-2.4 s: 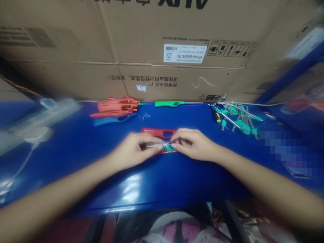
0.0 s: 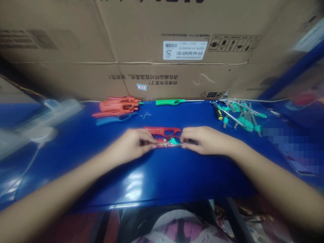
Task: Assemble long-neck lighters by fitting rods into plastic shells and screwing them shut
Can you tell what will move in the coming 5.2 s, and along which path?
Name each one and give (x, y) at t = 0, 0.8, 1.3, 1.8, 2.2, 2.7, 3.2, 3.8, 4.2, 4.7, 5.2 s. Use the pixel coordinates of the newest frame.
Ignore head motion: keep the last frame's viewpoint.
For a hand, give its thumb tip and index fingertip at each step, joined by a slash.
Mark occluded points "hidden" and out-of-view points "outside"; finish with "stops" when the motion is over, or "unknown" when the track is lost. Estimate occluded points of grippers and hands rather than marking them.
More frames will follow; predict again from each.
red plastic shell cover: (162, 131) (162, 131) (162, 131) (162, 131) (162, 131) (162, 131) (162, 131) (165, 131) (166, 129) (165, 137) (165, 142)
left hand: (157, 146)/(161, 144) (157, 146)/(160, 145) (162, 155)/(171, 149) (162, 155)/(172, 148) (161, 153)/(171, 148) (160, 154)/(173, 149) (160, 154)/(173, 149) (156, 138)/(163, 132) (153, 134)/(158, 127) (154, 144)/(157, 135) (151, 149)/(156, 141)
right hand: (184, 146)/(184, 146) (180, 146)/(181, 147) (178, 145)/(178, 147) (178, 145)/(179, 147) (184, 146)/(181, 147) (185, 146)/(182, 149) (186, 145)/(183, 148) (186, 134)/(180, 135) (183, 133)/(183, 133) (179, 136)/(178, 132) (175, 149)/(170, 138)

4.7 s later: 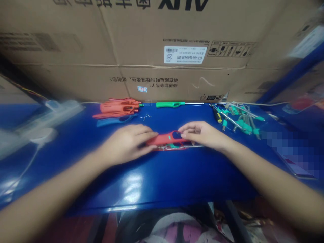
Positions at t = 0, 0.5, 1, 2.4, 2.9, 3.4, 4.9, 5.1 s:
red lighter body with metal rod: (167, 146) (166, 147) (167, 147) (166, 144) (167, 139) (164, 142) stops
left hand: (154, 146)/(158, 137) (151, 151)/(156, 143) (152, 152)/(156, 145) (157, 147)/(156, 145) (154, 144)/(155, 140) (161, 135)/(155, 149) (157, 149)/(162, 139) (158, 149)/(162, 141)
right hand: (179, 139)/(178, 134) (175, 151)/(170, 140) (176, 151)/(170, 141) (177, 146)/(176, 143) (181, 141)/(186, 139) (174, 149)/(170, 137) (182, 139)/(183, 139) (180, 140)/(182, 141)

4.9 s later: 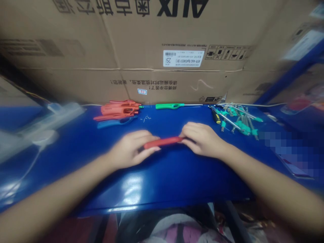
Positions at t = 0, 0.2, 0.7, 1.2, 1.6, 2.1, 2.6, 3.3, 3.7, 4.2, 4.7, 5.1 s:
red lighter body with metal rod: (164, 142) (165, 142) (162, 133) (160, 131) (159, 131) (159, 130) (159, 138) (162, 142) (163, 141) (163, 148) (164, 142) (165, 142)
left hand: (156, 150)/(161, 141) (158, 150)/(161, 142) (152, 139)/(157, 132) (149, 137)/(154, 130) (143, 133)/(154, 125) (142, 132)/(154, 125) (156, 145)/(153, 145) (160, 149)/(160, 147) (162, 145)/(161, 152) (162, 155)/(158, 156) (160, 147)/(162, 139) (159, 147)/(162, 140)
right hand: (181, 140)/(182, 140) (180, 141)/(182, 142) (190, 128)/(188, 120) (194, 126)/(194, 126) (193, 133)/(194, 133) (197, 130)/(196, 131) (190, 134)/(192, 133) (180, 144)/(179, 138) (186, 139)/(184, 137) (184, 149)/(188, 152) (182, 143)/(186, 143) (181, 143)/(187, 145)

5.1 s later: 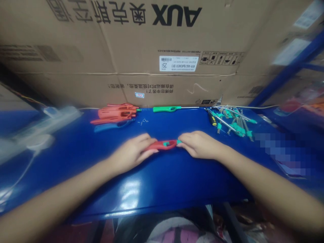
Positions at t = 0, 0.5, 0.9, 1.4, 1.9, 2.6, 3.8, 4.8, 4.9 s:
red lighter body with metal rod: (162, 145) (164, 142) (165, 142) (164, 143) (165, 145) (166, 147) (170, 151) (175, 154) (175, 154)
black and yellow screwdriver: (212, 119) (212, 119) (212, 119) (213, 114) (214, 105) (223, 101) (157, 118) (181, 129) (181, 129)
left hand: (156, 150)/(159, 142) (153, 148)/(156, 140) (152, 149)/(155, 139) (152, 148)/(156, 140) (153, 151)/(158, 143) (154, 154)/(159, 145) (159, 161)/(162, 149) (160, 150)/(161, 152) (160, 151)/(160, 152)
right hand: (178, 145)/(184, 148) (182, 141)/(185, 140) (189, 128)/(189, 129) (210, 119)/(213, 114) (208, 102)/(207, 105) (217, 96)/(218, 98) (171, 112)/(173, 113) (185, 119)/(189, 118) (185, 119)/(189, 118)

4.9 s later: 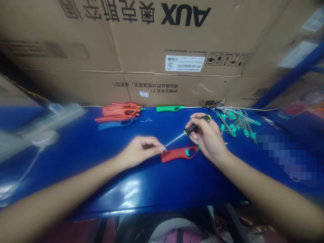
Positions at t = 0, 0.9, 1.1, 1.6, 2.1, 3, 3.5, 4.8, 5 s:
black and yellow screwdriver: (191, 128) (193, 129) (193, 129) (191, 133) (188, 133) (185, 136) (180, 142) (183, 140) (183, 140)
left hand: (165, 150)/(165, 152) (166, 152)/(165, 154) (165, 153)/(165, 154) (166, 157)/(166, 158) (167, 162)/(168, 163) (165, 167)/(174, 149) (164, 168)/(176, 155) (165, 166)/(165, 160) (165, 166)/(166, 159)
right hand: (191, 119)/(194, 118) (193, 120)/(197, 118) (193, 120)/(197, 119) (188, 124)/(191, 119) (184, 138)/(188, 114) (178, 144)/(191, 118) (177, 149)/(189, 126) (179, 146)/(192, 124) (179, 146)/(191, 123)

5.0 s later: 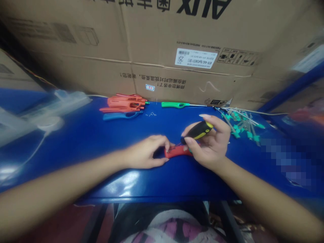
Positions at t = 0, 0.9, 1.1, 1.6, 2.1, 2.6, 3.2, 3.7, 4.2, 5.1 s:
black and yellow screwdriver: (194, 134) (191, 135) (191, 136) (193, 134) (192, 135) (182, 139) (198, 132) (200, 132) (199, 133) (193, 135)
left hand: (167, 160)/(169, 153) (168, 160)/(171, 151) (168, 160)/(170, 154) (166, 158)/(171, 151) (161, 154)/(167, 150) (159, 158)/(162, 150) (167, 153)/(169, 148) (167, 154)/(171, 152) (167, 155)/(171, 155) (171, 167)/(179, 149)
right hand: (185, 141)/(201, 118) (181, 144)/(196, 120) (182, 144)/(196, 120) (183, 142)/(201, 119) (182, 143)/(198, 121) (174, 150)/(183, 125) (189, 140)/(208, 118) (191, 139)/(208, 118) (191, 140)/(210, 118) (185, 148)/(201, 120)

